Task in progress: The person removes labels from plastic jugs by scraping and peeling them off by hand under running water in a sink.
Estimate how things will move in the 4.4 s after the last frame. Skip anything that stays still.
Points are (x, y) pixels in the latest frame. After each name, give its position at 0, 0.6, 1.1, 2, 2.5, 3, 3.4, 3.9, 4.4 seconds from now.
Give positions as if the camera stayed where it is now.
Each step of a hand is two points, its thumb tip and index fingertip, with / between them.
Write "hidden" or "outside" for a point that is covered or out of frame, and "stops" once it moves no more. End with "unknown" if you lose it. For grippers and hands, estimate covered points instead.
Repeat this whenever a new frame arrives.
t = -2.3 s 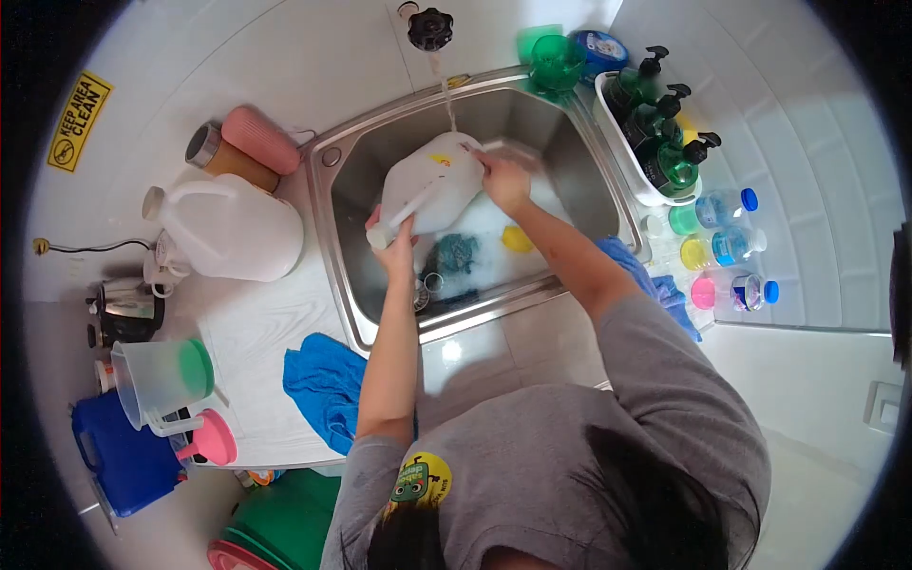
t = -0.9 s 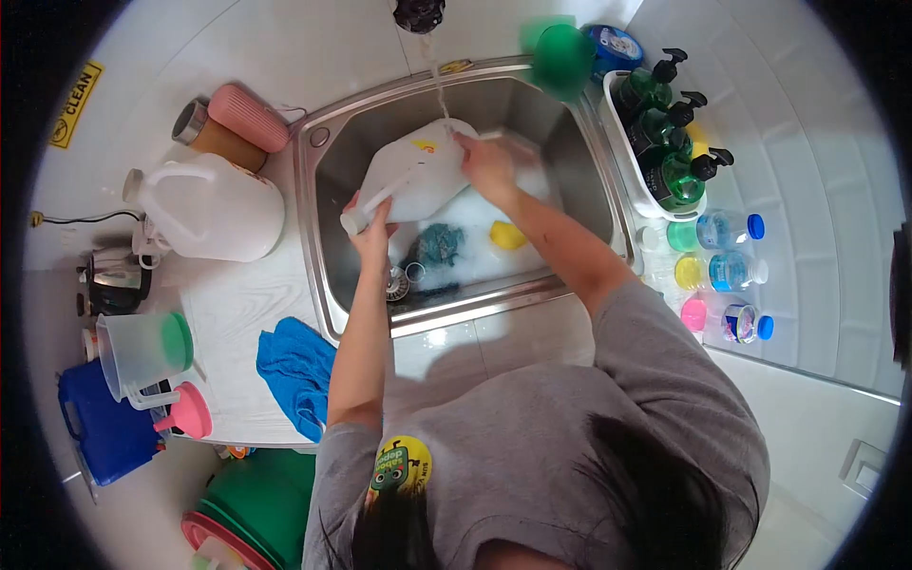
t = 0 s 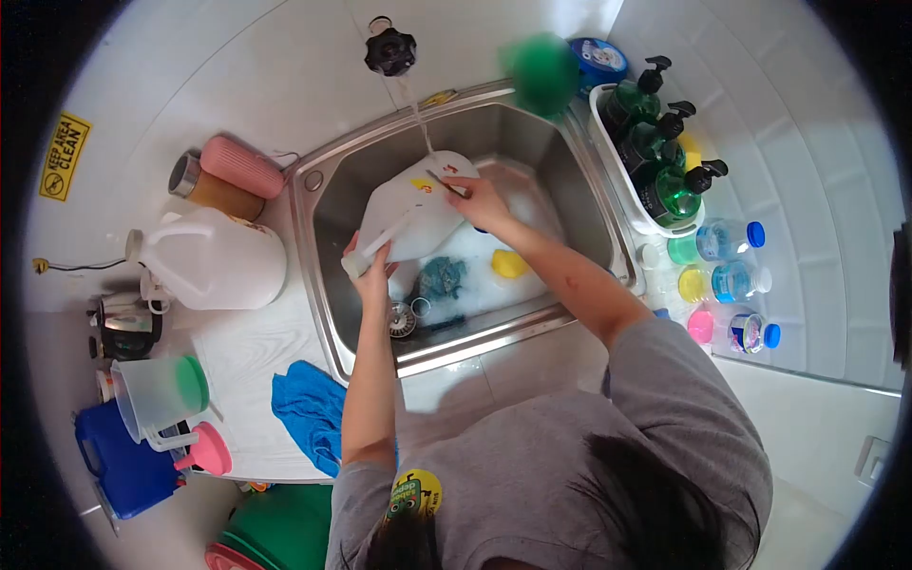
white plastic jug with small label scraps: (415, 209) (416, 212) (416, 210) (424, 209) (426, 214) (406, 209) (416, 195) (449, 186) (436, 177)
blue-handled scissors: (449, 187) (461, 177) (435, 177) (438, 180) (423, 177) (440, 178) (505, 170) (523, 213) (523, 213)
left hand: (386, 243)/(361, 235) (385, 245)/(362, 240) (388, 244)/(363, 237) (408, 254)/(397, 230) (409, 258)/(407, 238) (373, 245)/(355, 232) (365, 202)/(352, 199) (458, 138)/(436, 125) (419, 132)/(402, 124)
right hand: (457, 189)/(449, 175) (463, 196)/(457, 184) (444, 203)/(433, 187) (470, 189)/(454, 179) (455, 186)/(433, 175) (447, 203)/(433, 181) (506, 173)/(511, 158) (378, 71)/(369, 38) (397, 68)/(367, 51)

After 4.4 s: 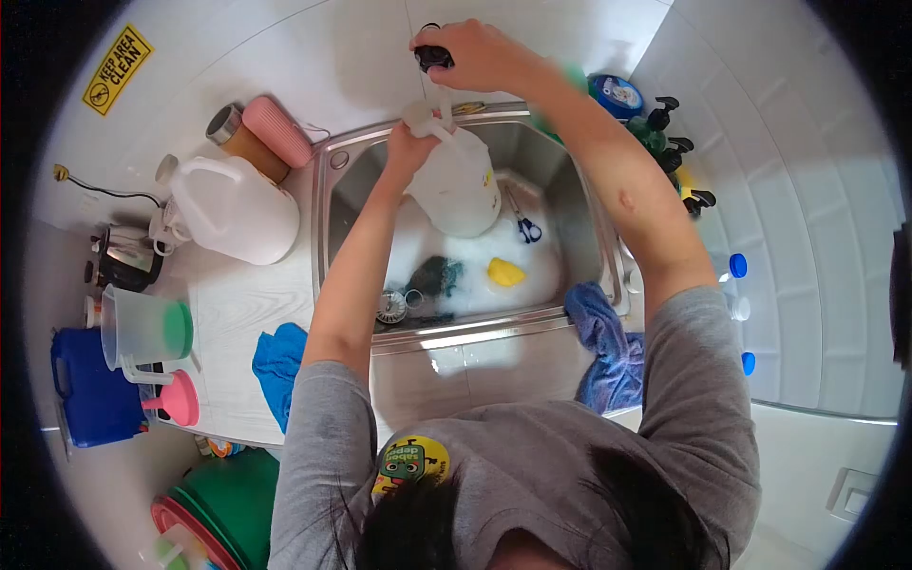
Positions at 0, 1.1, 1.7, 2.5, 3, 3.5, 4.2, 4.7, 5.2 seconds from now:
white plastic jug with small label scraps: (453, 175) (515, 170) (449, 252) (454, 247) (427, 254) (431, 234) (427, 259) (395, 278) (416, 293)
left hand: (446, 131)/(432, 122) (389, 285)/(379, 250) (291, 345)/(277, 323) (272, 375)/(258, 359) (275, 365)/(262, 347) (255, 372)/(242, 356) (255, 376)/(240, 359) (266, 358)/(253, 338) (391, 287)/(397, 268)
right hand: (441, 69)/(419, 50) (603, 141)/(602, 139) (489, 197)/(502, 204) (490, 203)/(504, 208) (577, 180)/(556, 168) (521, 181)/(499, 173) (498, 205)/(479, 205) (485, 188)/(467, 193) (356, 271)/(358, 232)

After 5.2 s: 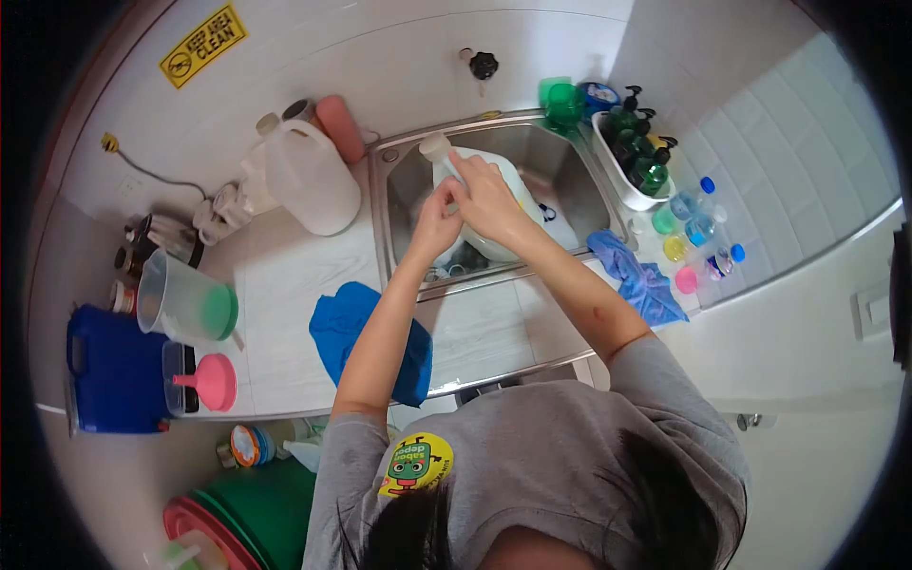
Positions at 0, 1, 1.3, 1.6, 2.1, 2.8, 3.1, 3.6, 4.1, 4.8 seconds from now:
white plastic jug with small label scraps: (492, 202) (475, 159) (446, 156) (510, 183) (497, 179) (509, 191) (550, 179) (529, 179) (573, 134) (260, 218)
left hand: (471, 201)/(473, 192) (458, 164)/(459, 174) (370, 168)/(380, 156) (389, 189)/(406, 173) (398, 212)/(416, 192) (450, 184)/(472, 170) (482, 171)/(497, 155) (474, 169)/(501, 155) (482, 144)/(506, 137) (190, 189)/(210, 210)
right hand: (452, 182)/(452, 158) (627, 208)/(617, 205) (622, 205)/(612, 202) (611, 162)/(587, 155) (589, 155)/(579, 117) (549, 180)/(572, 134) (574, 189)/(596, 135) (568, 154)/(581, 126) (639, 115)/(642, 84) (515, 232)/(513, 229)

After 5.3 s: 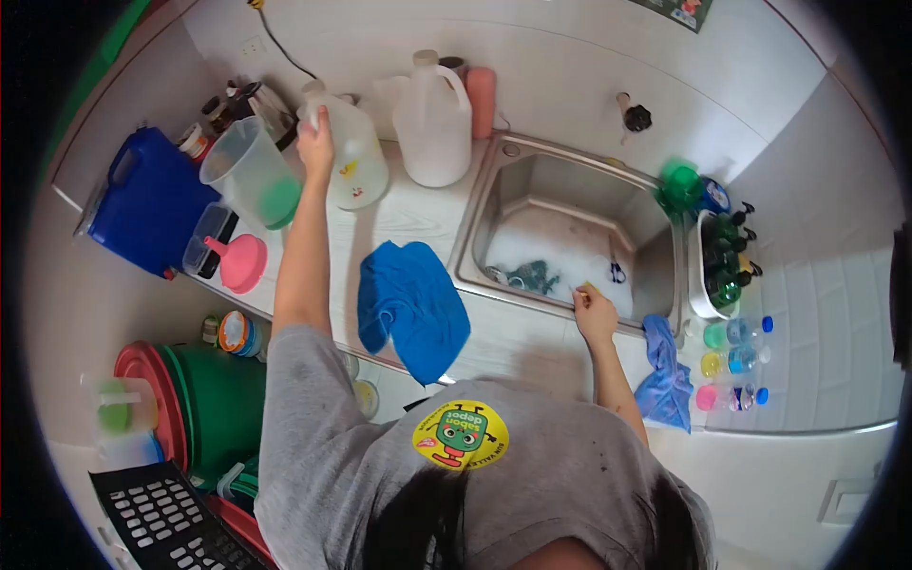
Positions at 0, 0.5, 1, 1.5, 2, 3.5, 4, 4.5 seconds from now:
translucent plastic jug with yellow label: (433, 124) (435, 123) (481, 113) (572, 199) (583, 227) (570, 205) (569, 218) (566, 219)
blue-handled scissors: (616, 266) (616, 266) (616, 266) (616, 266) (616, 266) (617, 254) (599, 212) (603, 211)
left hand: (327, 113)/(333, 130) (460, 91)/(456, 93) (470, 56)/(470, 84) (537, 124)/(542, 146) (603, 177)/(593, 197) (561, 183)/(551, 170) (546, 201)/(534, 189) (544, 212)/(531, 200)
right hand: (579, 296)/(582, 294) (578, 298)/(581, 298) (623, 267)/(618, 262) (667, 261)/(661, 254) (641, 130)/(642, 108) (617, 237)/(620, 239) (593, 220)/(591, 207) (586, 226)/(583, 216)

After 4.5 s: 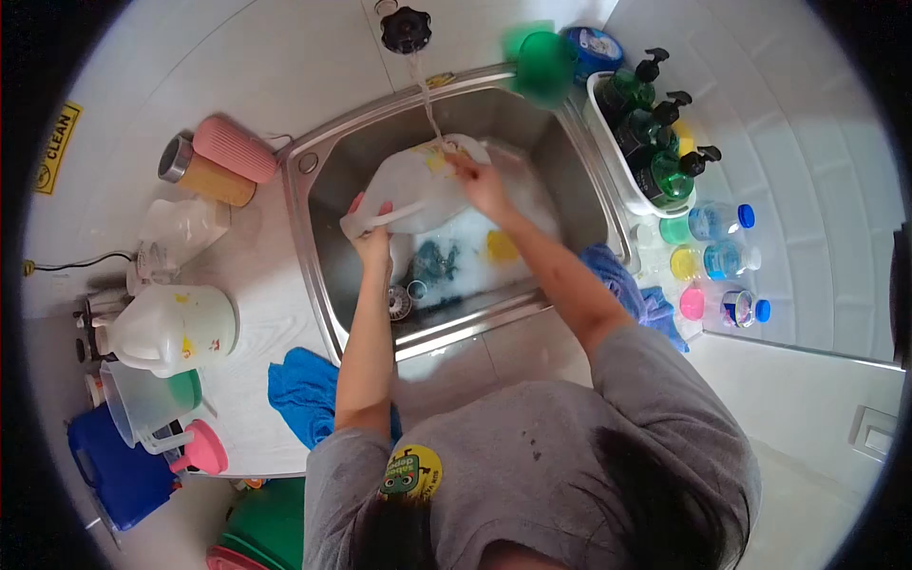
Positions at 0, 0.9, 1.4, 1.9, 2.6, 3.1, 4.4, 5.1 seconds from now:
translucent plastic jug with yellow label: (420, 187) (391, 173) (406, 159) (416, 165) (412, 181) (407, 187) (419, 194) (412, 196)
blue-handled scissors: (455, 154) (479, 203) (473, 223) (461, 217) (529, 194) (432, 158) (448, 156) (451, 146)
left hand: (384, 213)/(363, 204) (361, 188)/(333, 172) (379, 181)/(346, 164) (393, 183)/(364, 166) (386, 196)/(360, 182) (378, 218)/(353, 207) (401, 232)/(375, 203) (397, 232)/(376, 212)
right hand: (446, 186)/(435, 174) (464, 212)/(465, 211) (459, 236)/(451, 233) (459, 227)/(461, 224) (505, 206)/(496, 200) (438, 178)/(422, 168) (449, 175)/(431, 162) (462, 163)/(445, 150)

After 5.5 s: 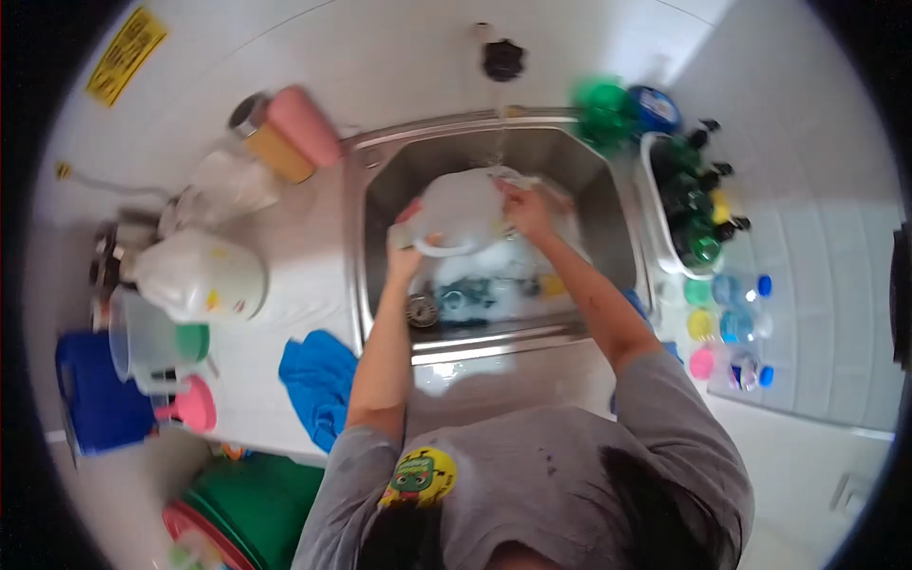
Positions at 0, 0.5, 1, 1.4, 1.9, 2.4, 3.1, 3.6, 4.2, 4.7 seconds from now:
blue-handled scissors: (503, 187) (518, 185) (503, 179) (493, 185) (493, 177) (495, 183) (490, 188) (502, 181) (538, 148) (501, 48)
left hand: (438, 236)/(422, 210) (438, 241)/(417, 208) (437, 238)/(415, 207) (436, 235)/(408, 207) (422, 228)/(397, 217) (424, 234)/(401, 226) (424, 236)/(411, 231) (434, 230)/(411, 215) (436, 231)/(410, 210) (442, 232)/(417, 209)
right hand: (505, 196)/(501, 187) (518, 200)/(506, 188) (506, 195)/(497, 179) (515, 201)/(507, 180) (497, 192)/(487, 170) (497, 208)/(486, 185) (516, 201)/(506, 184) (517, 194)/(507, 174) (539, 157)/(535, 145) (492, 74)/(502, 38)

